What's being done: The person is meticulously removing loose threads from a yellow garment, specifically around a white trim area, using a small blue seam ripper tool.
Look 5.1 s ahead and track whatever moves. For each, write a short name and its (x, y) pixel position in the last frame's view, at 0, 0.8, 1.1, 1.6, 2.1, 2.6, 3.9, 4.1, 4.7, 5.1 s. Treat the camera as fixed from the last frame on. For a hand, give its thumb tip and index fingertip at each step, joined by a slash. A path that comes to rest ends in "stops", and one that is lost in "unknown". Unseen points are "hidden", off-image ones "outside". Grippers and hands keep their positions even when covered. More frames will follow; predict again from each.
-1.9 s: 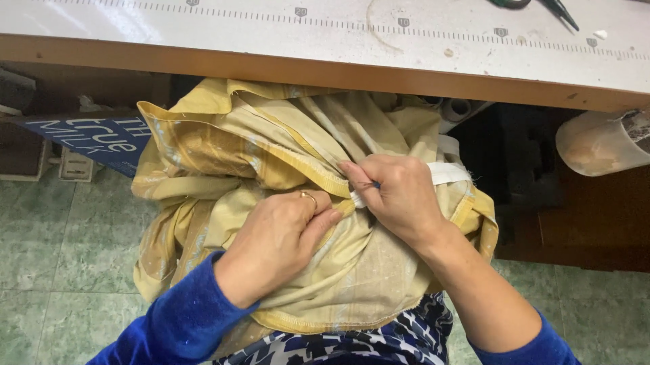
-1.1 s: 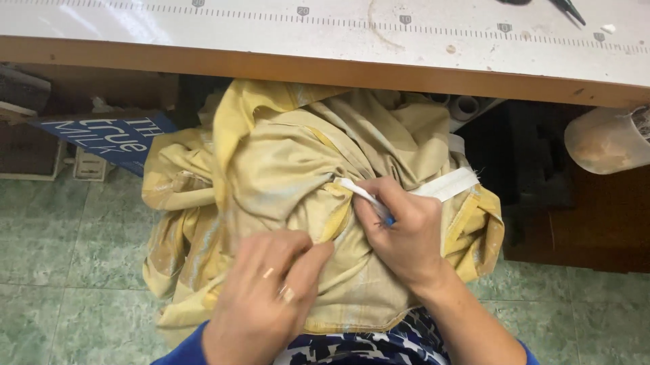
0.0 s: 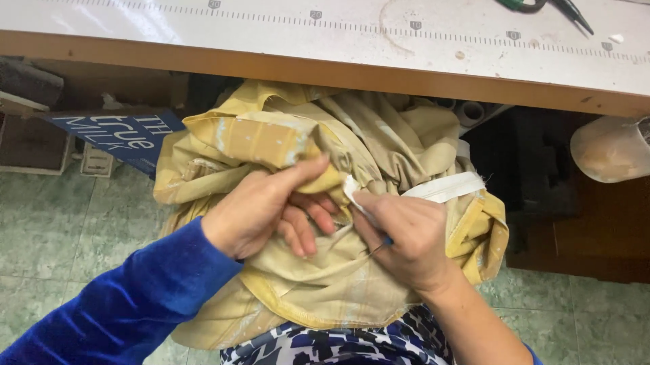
small blue seam ripper: (386, 241) (398, 245) (409, 217) (418, 190) (387, 209) hidden (388, 202) (387, 205) (398, 226) (390, 225)
left hand: (321, 155)/(334, 211) (335, 208)/(341, 211) (339, 202)/(345, 200) (353, 196)/(356, 183) (352, 191)/(354, 183) (346, 190)/(344, 188) (327, 216)/(328, 202) (350, 201)/(349, 184) (345, 185)/(342, 173) (339, 184)/(340, 181)
right hand: (353, 205)/(353, 201) (356, 209)/(357, 201) (362, 201)/(363, 208) (375, 171)/(374, 183) (386, 212)/(367, 184) (372, 210)/(359, 186) (356, 187)/(361, 201) (357, 192)/(360, 203) (367, 198)/(360, 172) (359, 197)/(349, 179)

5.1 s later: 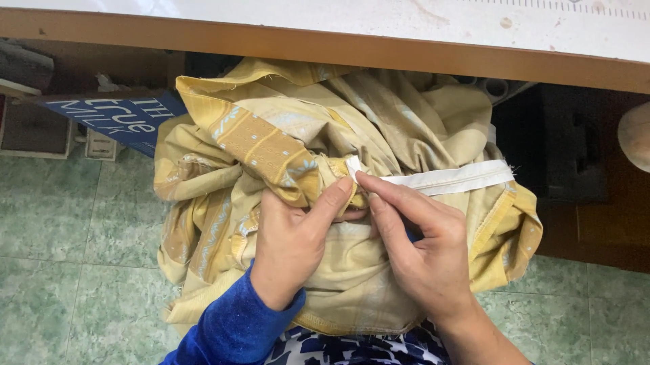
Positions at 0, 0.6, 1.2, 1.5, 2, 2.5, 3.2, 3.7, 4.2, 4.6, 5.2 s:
small blue seam ripper: (409, 233) (407, 232) (363, 196) (364, 197) (381, 197) (399, 198) (373, 211) (368, 203) (366, 201) stops
left hand: (348, 182)/(350, 178) (347, 185)/(353, 181) (346, 186)/(354, 181) (348, 189)/(356, 181) (357, 199)/(361, 183) (347, 195)/(349, 210) (344, 186)/(348, 193) (344, 187)/(347, 205) (347, 184)/(353, 191) (346, 184)/(350, 194) (347, 187)/(343, 212)
right hand: (373, 200)/(360, 177) (369, 197)/(358, 176) (369, 198)/(361, 181) (369, 199)/(363, 183) (376, 180)/(371, 194) (362, 190)/(364, 192) (370, 201)/(360, 173) (369, 199)/(358, 175) (366, 197)/(358, 175) (367, 196)/(357, 175) (369, 201)/(360, 181)

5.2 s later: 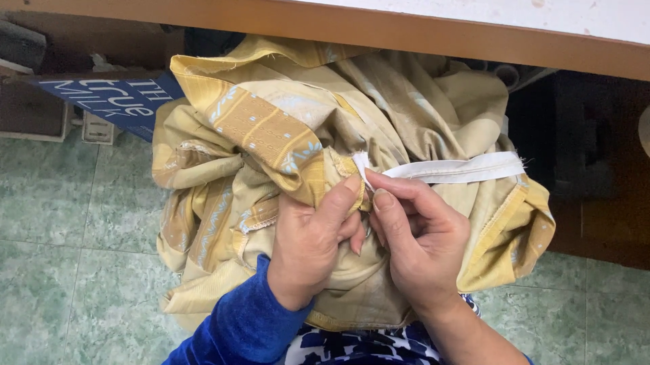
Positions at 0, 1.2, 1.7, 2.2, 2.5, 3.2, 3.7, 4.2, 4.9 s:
small blue seam ripper: (372, 192) (371, 190) (372, 191) (370, 189) (378, 190) (400, 195) (417, 199) (410, 191) (408, 236)
left hand: (355, 180)/(351, 207) (354, 178)/(349, 212) (356, 179)/(350, 206) (357, 181)/(352, 207) (354, 180)/(349, 215) (355, 181)/(347, 225) (348, 186)/(345, 231) (350, 185)/(350, 235) (350, 182)/(352, 228)
right hand: (378, 196)/(369, 175) (376, 195)/(366, 173) (381, 195)/(369, 176) (378, 193)/(368, 180) (375, 191)/(365, 181) (371, 190)/(368, 204) (377, 186)/(373, 170) (378, 179)/(377, 167) (372, 203)/(361, 168)

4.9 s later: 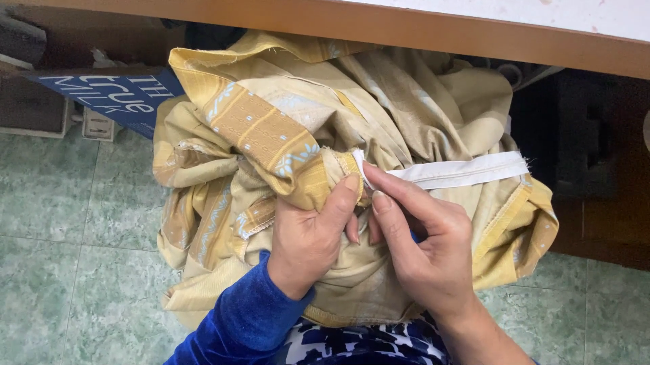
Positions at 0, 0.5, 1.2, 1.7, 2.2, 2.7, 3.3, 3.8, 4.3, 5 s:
small blue seam ripper: (412, 234) (409, 234) (371, 190) (381, 201) (393, 213) (404, 225) (445, 222) (413, 201) (413, 206) (420, 200)
left hand: (353, 180)/(355, 226) (354, 182)/(354, 227) (354, 183)/(350, 208) (355, 184)/(360, 173) (361, 192)/(368, 184) (360, 191)/(353, 237) (356, 178)/(351, 201) (344, 190)/(329, 199) (363, 193)/(357, 199) (363, 171)/(356, 159)
right hand: (376, 200)/(365, 165) (374, 198)/(365, 170) (378, 196)/(369, 171) (373, 195)/(360, 177) (373, 190)/(366, 189) (383, 180)/(376, 199) (393, 202)/(377, 179) (375, 185)/(376, 181) (375, 188)/(375, 186) (388, 181)/(387, 159)

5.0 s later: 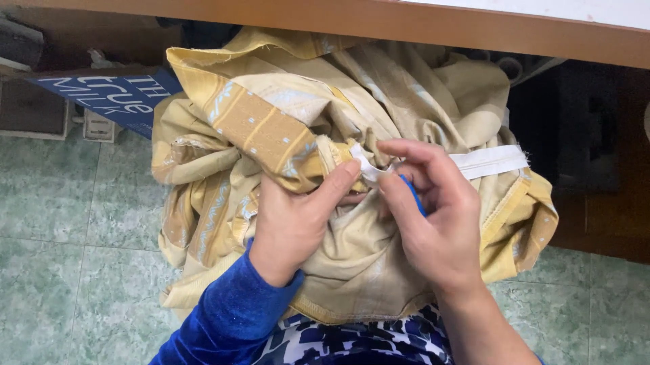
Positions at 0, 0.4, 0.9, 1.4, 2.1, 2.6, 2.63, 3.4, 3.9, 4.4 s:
small blue seam ripper: (412, 195) (371, 182) (368, 180) (364, 173) (386, 181) (402, 187) (403, 185) (366, 177) (362, 171) (375, 174)
left hand: (355, 166)/(349, 155) (352, 164)/(349, 158) (350, 165)/(352, 156) (351, 173)/(357, 160) (353, 179)/(362, 164) (350, 177)/(357, 165) (350, 178)/(357, 165) (349, 173)/(352, 156) (350, 176)/(355, 161) (354, 183)/(356, 167)
right hand: (381, 176)/(379, 154) (377, 186)/(363, 158) (373, 183)/(360, 157) (369, 178)/(358, 164) (371, 169)/(364, 183) (365, 174)/(364, 166) (366, 172)/(366, 170) (370, 183)/(360, 156) (366, 177)/(354, 161) (362, 164)/(364, 187)

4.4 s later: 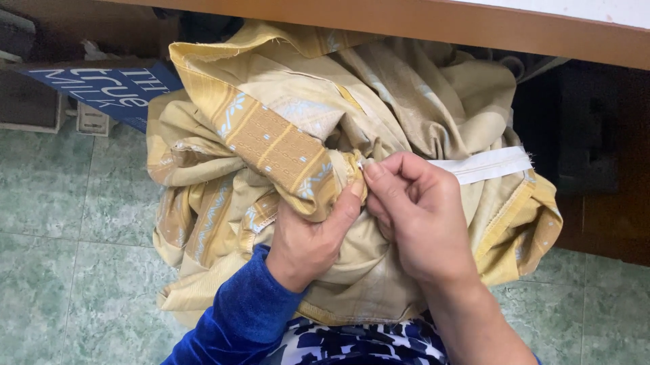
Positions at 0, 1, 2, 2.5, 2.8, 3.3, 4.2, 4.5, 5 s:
small blue seam ripper: (381, 178) (407, 185) (372, 181) (366, 174) (379, 191) (402, 219) hidden hidden (393, 209)
left hand: (359, 187)/(361, 170) (357, 180)/(355, 188) (356, 177)/(358, 161) (355, 185)/(358, 166) (360, 188)/(362, 169) (354, 188)/(353, 165) (353, 182)/(355, 184) (357, 187)/(360, 179) (351, 186)/(350, 168)
right hand: (368, 167)/(370, 191) (370, 173)/(373, 180) (376, 188)/(364, 161) (372, 176)/(360, 173) (370, 170)/(372, 189) (380, 180)/(362, 174) (370, 178)/(361, 179) (365, 171)/(366, 190) (376, 175)/(364, 186)

